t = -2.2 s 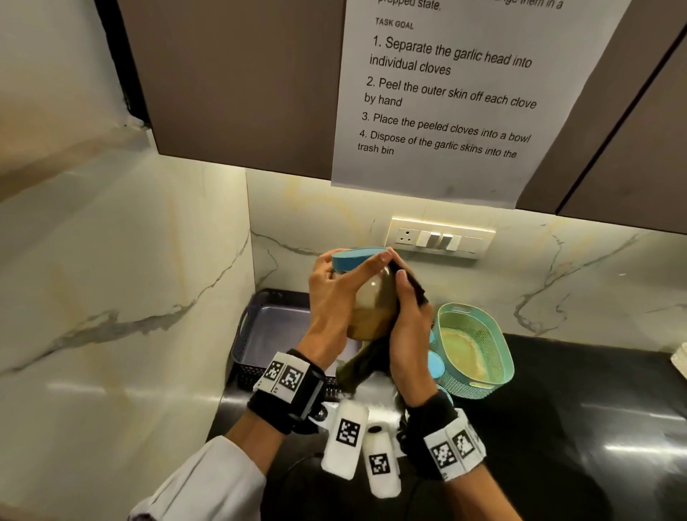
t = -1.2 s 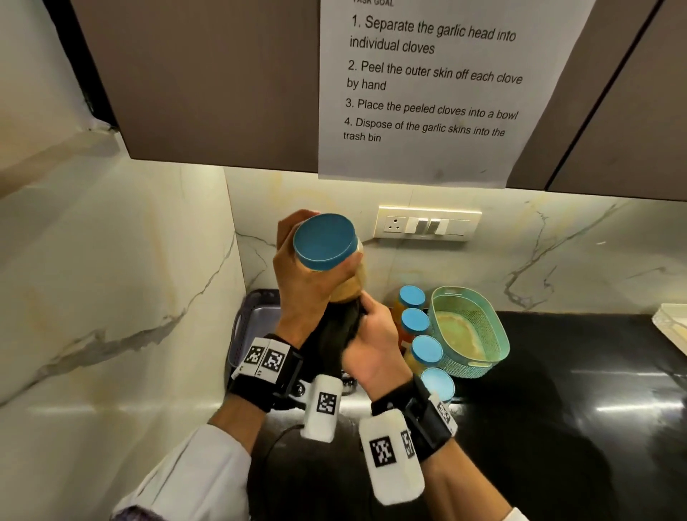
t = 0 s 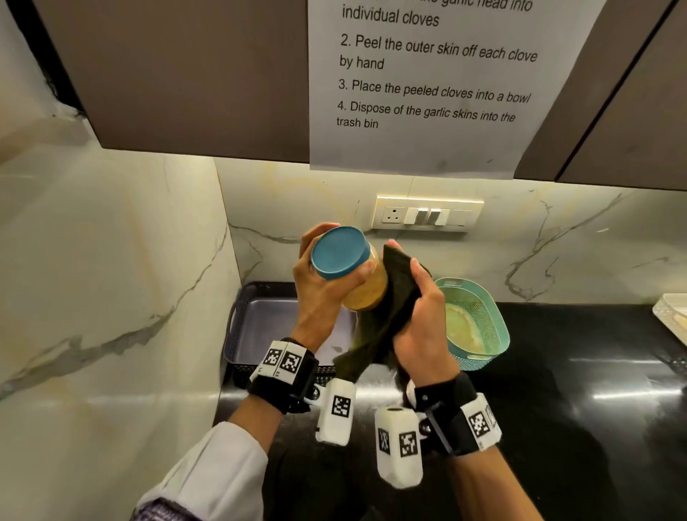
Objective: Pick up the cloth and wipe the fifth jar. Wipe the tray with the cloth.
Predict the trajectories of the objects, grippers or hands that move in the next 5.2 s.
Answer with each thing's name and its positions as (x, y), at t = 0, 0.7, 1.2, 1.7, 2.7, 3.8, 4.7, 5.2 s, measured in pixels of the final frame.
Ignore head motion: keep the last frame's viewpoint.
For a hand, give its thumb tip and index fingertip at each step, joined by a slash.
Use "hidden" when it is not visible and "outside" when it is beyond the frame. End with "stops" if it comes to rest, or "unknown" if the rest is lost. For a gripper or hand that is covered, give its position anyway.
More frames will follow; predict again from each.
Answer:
blue-lidded jar of brown powder: (351, 269) (374, 307) (391, 337) (454, 407) (445, 430) stops
dark green cloth: (384, 312) (368, 373) (417, 381) (514, 426) (495, 371) (371, 369) (322, 351) (282, 394)
dark purple plastic tray: (281, 329) (281, 329) (281, 329) (281, 329) (281, 329) (287, 319) (295, 396) (292, 398)
left hand: (373, 267)/(337, 236) (378, 299)/(364, 266) (384, 360)/(396, 317) (442, 417)/(469, 397) (456, 398)/(472, 366) (306, 361)/(282, 376) (267, 420)/(231, 419) (251, 421)/(249, 420)
right hand: (411, 265)/(389, 250) (408, 300)/(379, 299) (447, 325)/(419, 322) (544, 387)/(514, 382) (512, 342)/(490, 333) (373, 345)/(382, 340) (319, 349)/(318, 341) (282, 397)/(277, 381)

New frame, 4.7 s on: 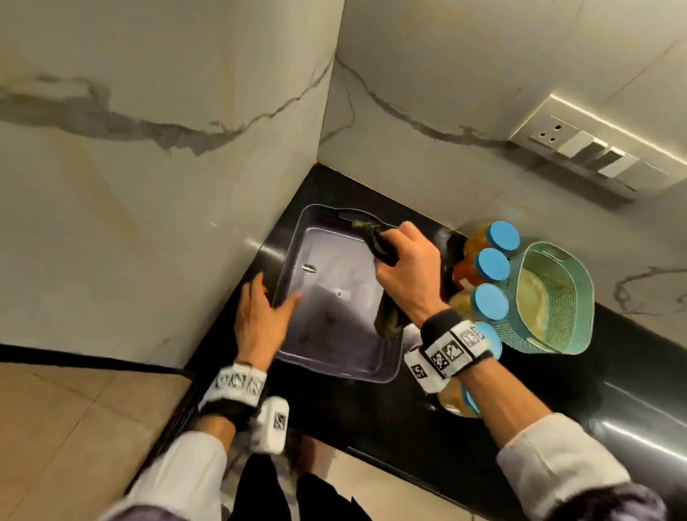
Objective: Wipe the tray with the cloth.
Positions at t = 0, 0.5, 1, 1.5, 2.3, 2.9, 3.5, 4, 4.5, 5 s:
dark green cloth: (381, 258) (319, 277) (320, 280) (348, 270) (336, 268) (344, 285) (335, 329) (357, 279) (355, 290) (343, 313)
dark purple plastic tray: (339, 293) (345, 301) (347, 301) (345, 299) (347, 298) (352, 295) (355, 297) (346, 301) (338, 301) (345, 299)
left hand: (297, 294)/(263, 276) (282, 288)/(280, 285) (276, 289)/(278, 287) (278, 294)/(276, 302) (284, 298)/(286, 296) (287, 297)/(290, 296) (287, 295)/(287, 295) (286, 286)/(285, 287) (274, 324)/(255, 283) (273, 317)/(259, 270)
right hand: (379, 254)/(382, 246) (318, 280)/(318, 263) (320, 277)/(312, 265) (341, 244)/(345, 235) (334, 234)/(337, 225) (330, 260)/(322, 247) (314, 316)/(290, 307) (339, 252)/(337, 243) (356, 260)/(365, 252) (331, 293)/(315, 280)

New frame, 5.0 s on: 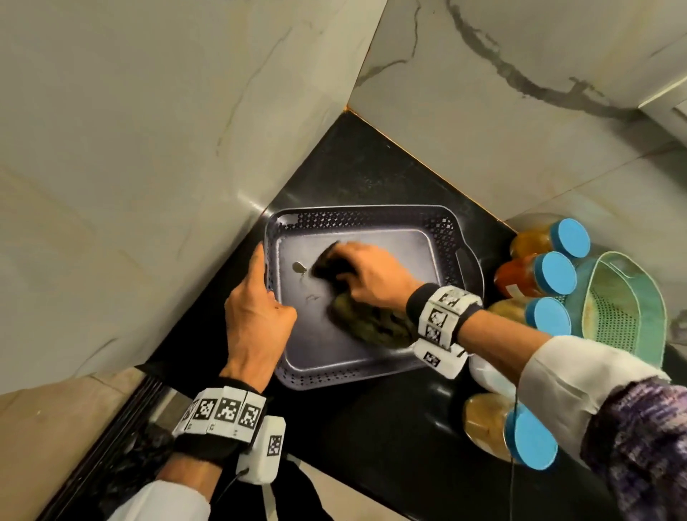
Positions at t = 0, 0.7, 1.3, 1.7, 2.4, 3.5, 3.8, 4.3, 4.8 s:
dark green cloth: (361, 312) (334, 293) (357, 292) (329, 307) (391, 276) (346, 296) (362, 294) (344, 296) (335, 308)
dark purple plastic tray: (367, 294) (373, 288) (372, 285) (372, 283) (377, 276) (371, 312) (374, 311) (371, 308) (378, 325)
left hand: (272, 309)/(260, 243) (282, 301)/(276, 234) (283, 303)/(275, 238) (291, 295)/(271, 236) (292, 293)/(287, 234) (285, 284)/(272, 239) (282, 288)/(274, 243) (288, 281)/(279, 237) (315, 294)/(283, 248)
right hand: (350, 283)/(330, 263) (311, 249)/(307, 232) (339, 261)/(322, 248) (304, 281)/(285, 265) (380, 236)/(377, 222) (332, 264)/(319, 247) (348, 253)/(339, 238) (327, 257)/(319, 242) (314, 260)/(310, 247)

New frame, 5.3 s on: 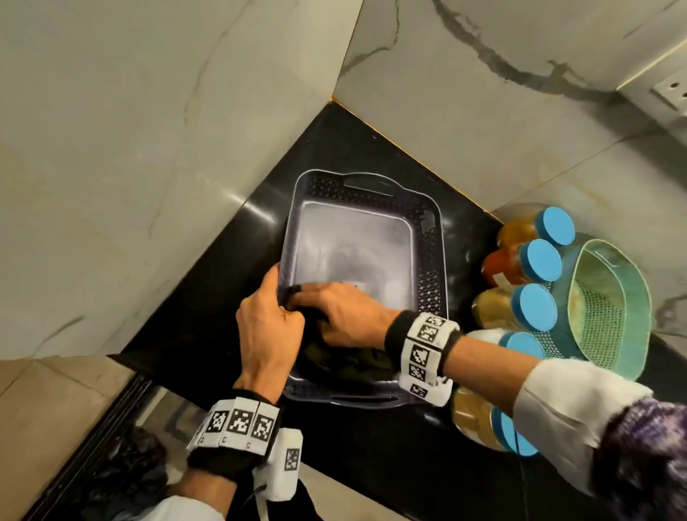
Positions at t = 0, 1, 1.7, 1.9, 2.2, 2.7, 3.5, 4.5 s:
dark green cloth: (335, 354) (385, 274) (384, 270) (362, 257) (329, 295) (351, 292) (345, 341) (313, 303)
dark purple plastic tray: (363, 288) (364, 276) (368, 279) (364, 274) (362, 274) (359, 269) (354, 266) (356, 260)
left hand: (285, 316)/(289, 262) (290, 315)/(291, 259) (295, 317)/(296, 262) (295, 315)/(294, 261) (296, 307)/(292, 263) (294, 311)/(289, 262) (295, 310)/(285, 256) (287, 314)/(278, 256)
right hand: (321, 325)/(291, 309) (385, 235)/(379, 216) (384, 228)/(384, 213) (358, 215)/(356, 198) (312, 269)/(292, 248) (333, 265)/(307, 245) (364, 345)/(337, 335) (314, 280)/(303, 261)

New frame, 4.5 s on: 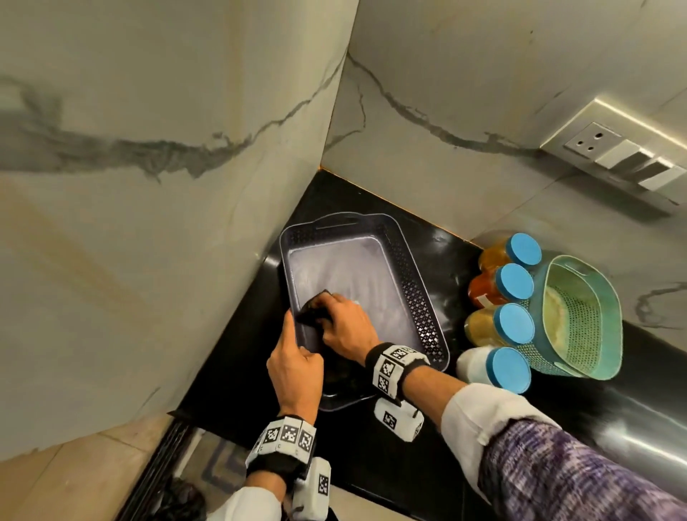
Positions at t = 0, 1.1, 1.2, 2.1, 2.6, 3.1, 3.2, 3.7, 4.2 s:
dark green cloth: (326, 346) (341, 371) (328, 390) (339, 385) (418, 341) (419, 375) (409, 377) (376, 392) (427, 386)
dark purple plastic tray: (356, 305) (368, 318) (369, 317) (373, 315) (369, 317) (366, 297) (367, 299) (365, 302) (369, 307)
left hand: (305, 358)/(293, 311) (299, 327)/(316, 277) (301, 324)/(319, 276) (295, 344)/(288, 321) (293, 332)/(282, 325) (272, 327)/(279, 324) (272, 329)/(281, 329) (274, 347)/(283, 332) (271, 340)/(276, 309)
right hand: (324, 326)/(313, 311) (325, 345)/(313, 337) (319, 374)/(316, 364) (332, 368)/(317, 359) (395, 310)/(388, 309) (425, 329)/(430, 319) (417, 338)/(423, 332) (338, 381)/(335, 364) (383, 376)/(382, 363)

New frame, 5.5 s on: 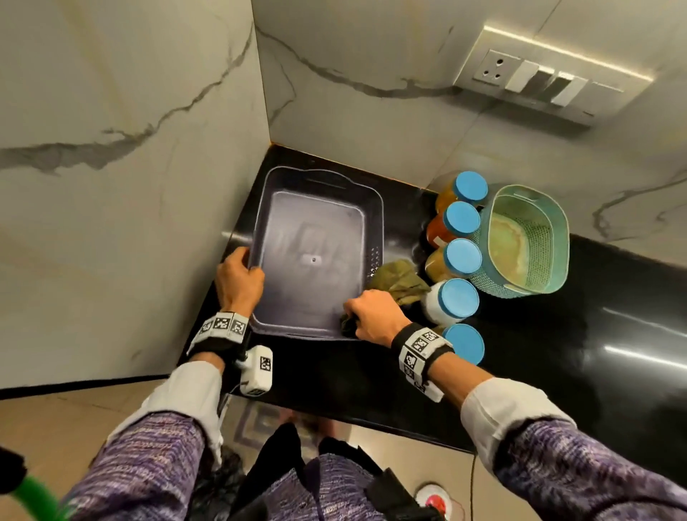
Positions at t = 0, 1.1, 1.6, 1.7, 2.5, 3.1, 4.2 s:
dark green cloth: (394, 285) (399, 332) (358, 341) (382, 329) (421, 297) (412, 319) (413, 268)
dark purple plastic tray: (317, 256) (321, 266) (319, 268) (317, 275) (323, 263) (323, 263) (351, 258)
left hand: (254, 269)/(258, 262) (261, 290)/(259, 277) (271, 298)/(251, 278) (272, 284)/(236, 264) (234, 261)/(242, 254) (234, 266)/(243, 261) (298, 263)/(293, 249)
right hand: (362, 324)/(356, 317) (346, 332)/(355, 329) (286, 347)/(294, 342) (320, 354)/(318, 346) (372, 316)/(376, 305) (352, 313)/(361, 306) (384, 316)/(376, 309)

